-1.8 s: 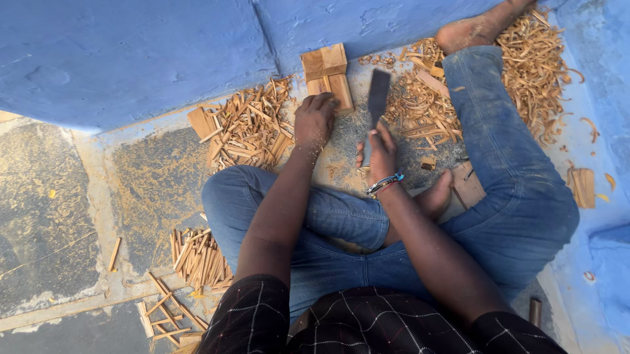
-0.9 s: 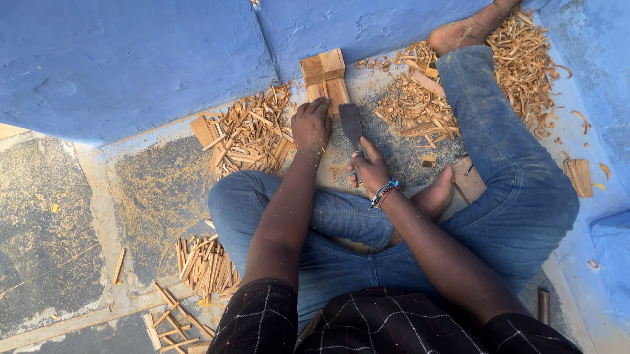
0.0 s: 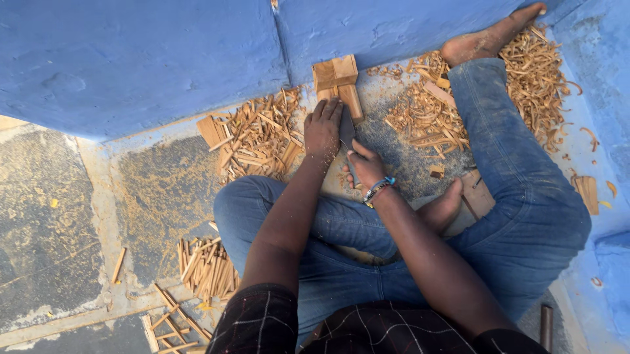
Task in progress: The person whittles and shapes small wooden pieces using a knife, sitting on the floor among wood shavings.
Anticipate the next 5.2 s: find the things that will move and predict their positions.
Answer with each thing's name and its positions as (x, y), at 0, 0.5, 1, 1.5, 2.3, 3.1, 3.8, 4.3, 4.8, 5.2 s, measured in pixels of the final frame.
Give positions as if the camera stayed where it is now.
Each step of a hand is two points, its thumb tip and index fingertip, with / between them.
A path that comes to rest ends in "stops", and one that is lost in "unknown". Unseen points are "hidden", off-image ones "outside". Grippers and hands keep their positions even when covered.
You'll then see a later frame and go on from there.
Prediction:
wide flat-bladed chisel: (348, 141) (346, 135) (344, 131) (342, 125) (348, 120) (357, 129) (349, 136) (353, 144) (342, 147) (341, 146)
left hand: (334, 121)/(339, 101) (339, 124)/(341, 101) (342, 120)/(343, 97) (342, 126)/(345, 97) (346, 126)/(351, 100) (333, 121)/(335, 106) stops
right hand: (348, 153)/(351, 140) (342, 142)/(351, 124) (343, 143)/(350, 120) (341, 132)/(348, 110) (351, 128)/(361, 110) (353, 147)/(366, 127) (349, 156)/(359, 134) (355, 162)/(362, 141) (347, 164)/(349, 143) (343, 160)/(347, 139)

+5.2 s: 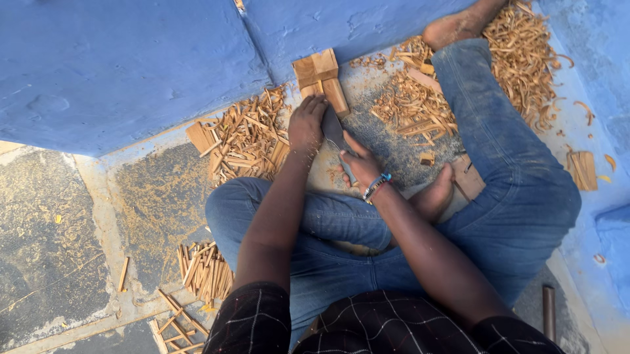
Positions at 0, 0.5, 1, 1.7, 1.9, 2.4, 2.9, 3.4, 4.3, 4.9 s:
wide flat-bladed chisel: (338, 140) (331, 133) (332, 135) (329, 121) (328, 120) (331, 107) (356, 109) (340, 113) (338, 128) (332, 126)
thin wooden stick: (321, 88) (317, 85) (317, 84) (317, 79) (316, 79) (313, 88) (310, 97) (313, 89) (312, 83) (315, 83)
left hand: (320, 113)/(325, 100) (325, 124)/(324, 99) (328, 119)/(326, 95) (326, 120)/(327, 99) (326, 116)/(327, 95) (318, 113)/(309, 83) (323, 120)/(326, 111) (317, 114)/(319, 105) (317, 109)/(318, 94) (317, 111)/(319, 90)
right hand: (341, 153)/(343, 132) (332, 141)/(336, 122) (331, 137)/(335, 116) (332, 132)/(334, 111) (332, 130)/(335, 107) (332, 121)/(341, 100) (351, 126)/(365, 111) (338, 133)/(350, 114) (341, 149)/(349, 129) (333, 145)/(339, 121)

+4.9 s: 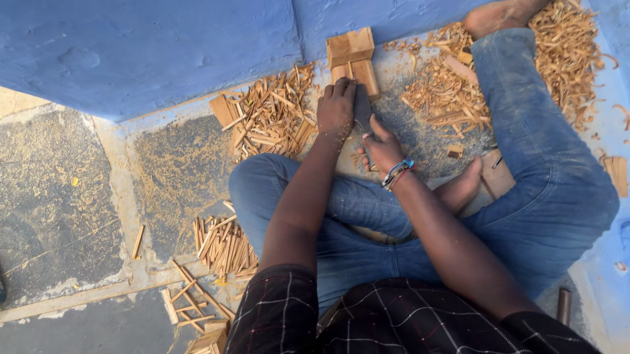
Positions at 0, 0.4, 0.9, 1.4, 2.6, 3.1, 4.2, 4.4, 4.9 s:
wide flat-bladed chisel: (363, 118) (360, 109) (359, 100) (426, 60) (385, 96) (381, 97) (378, 96) stops
thin wooden stick: (350, 72) (351, 72) (352, 71) hidden (363, 86) (402, 104) (345, 96) (344, 94) (349, 88)
left hand: (349, 101)/(353, 79) (349, 102)/(351, 77) (354, 109)/(354, 81) (341, 106)/(335, 76) (343, 83)/(347, 79) (385, 91)/(389, 62) (326, 83)/(332, 79) (333, 78)/(339, 74) (339, 84)/(342, 67)
right hand: (363, 137)/(371, 114) (357, 126)/(366, 105) (360, 111)/(367, 92) (408, 97)/(421, 85) (377, 117)/(381, 106) (378, 115)/(372, 114) (373, 111)/(366, 113) (376, 114)/(368, 113) (371, 111)/(365, 110)

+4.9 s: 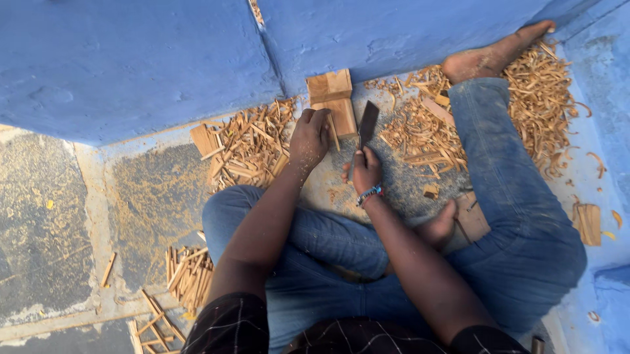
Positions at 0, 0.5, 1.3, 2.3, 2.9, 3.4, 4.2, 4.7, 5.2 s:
wide flat-bladed chisel: (365, 133) (369, 131) (363, 140) (343, 158) (342, 153) (339, 137) (379, 133) (366, 138) (367, 129)
thin wooden stick: (334, 132) (328, 125) (323, 112) (328, 109) (329, 110) (330, 108) (331, 118) (334, 129) (327, 145)
left hand: (323, 127)/(327, 111) (330, 146)/(331, 124) (325, 138)/(327, 117) (324, 146)/(329, 114) (322, 141)/(331, 116) (325, 140)/(331, 118) (335, 147)/(336, 132) (320, 132)/(324, 126) (327, 145)/(329, 137)
right hand: (358, 151)/(352, 150) (363, 147)/(364, 142) (360, 160)/(364, 150) (347, 179)/(349, 162) (347, 172)/(349, 154) (342, 157)/(344, 142) (363, 154)/(363, 148) (352, 162)/(354, 157) (353, 154)/(357, 146)

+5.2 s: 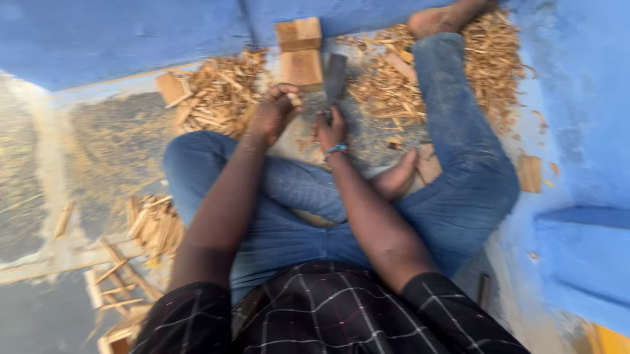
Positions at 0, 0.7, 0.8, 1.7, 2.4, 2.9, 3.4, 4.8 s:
wide flat-bladed chisel: (333, 88) (319, 93) (318, 93) (317, 95) (321, 81) (311, 73) (318, 89) (306, 70)
thin wooden stick: (293, 99) (308, 112) (305, 118) (321, 150) (91, 205) hidden hidden hidden
left hand: (293, 99)/(295, 91) (293, 94)/(294, 97) (293, 94)/(294, 100) (314, 164)/(320, 149) (98, 217)/(88, 206) (143, 216)/(98, 202) (189, 188)/(173, 167) (311, 125)/(311, 105)
right hand: (319, 113)/(324, 107) (312, 117)/(318, 102) (313, 122)/(319, 102) (306, 119)/(319, 103) (310, 105)/(315, 91) (304, 100)/(310, 90) (313, 115)/(320, 99) (302, 90)/(316, 83)

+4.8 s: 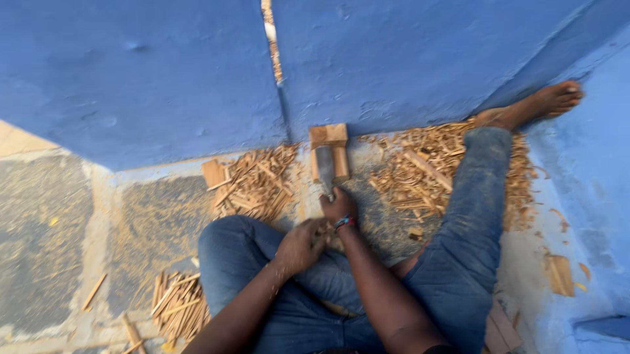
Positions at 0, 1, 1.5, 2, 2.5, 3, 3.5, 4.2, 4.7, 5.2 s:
wide flat-bladed chisel: (327, 177) (321, 182) (315, 180) (314, 181) (314, 182) (318, 180) (318, 184) (315, 186) stops
left hand: (325, 238)/(326, 219) (245, 172)/(237, 168) (235, 168)/(232, 164) (228, 196)/(207, 183) (239, 202)/(222, 190) (239, 190)/(226, 190) (245, 197)/(243, 190) (236, 179)/(237, 171) (224, 166)/(224, 166) (233, 172)/(227, 171)
right hand: (322, 195)/(335, 188) (317, 206)/(326, 201) (311, 205)/(319, 202) (310, 207)/(317, 204) (311, 207)/(318, 204) (314, 205)/(322, 201) (314, 209)/(322, 204) (310, 210)/(318, 204) stops

